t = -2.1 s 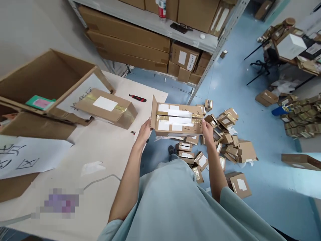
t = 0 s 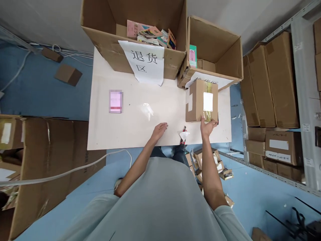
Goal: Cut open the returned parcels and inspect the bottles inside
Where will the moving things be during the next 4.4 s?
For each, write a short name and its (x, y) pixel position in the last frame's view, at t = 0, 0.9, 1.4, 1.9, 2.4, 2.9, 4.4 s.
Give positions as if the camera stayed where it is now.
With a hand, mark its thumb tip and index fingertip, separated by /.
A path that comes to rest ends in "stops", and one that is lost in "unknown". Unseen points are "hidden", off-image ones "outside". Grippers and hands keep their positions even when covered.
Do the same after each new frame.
sealed cardboard parcel with yellow tape: (202, 101) (204, 102) (200, 110) (178, 110) (163, 120) (164, 120) (163, 114)
left hand: (168, 125)/(168, 125) (187, 103)/(185, 100) (191, 100)/(187, 95) (162, 111)/(157, 105) (150, 136)/(139, 122) unknown
right hand: (203, 116)/(211, 118) (210, 118)/(216, 116) (218, 120)/(217, 116) (205, 113)/(201, 110) (180, 131)/(185, 120) (184, 126)/(186, 118) (187, 113)/(186, 112)

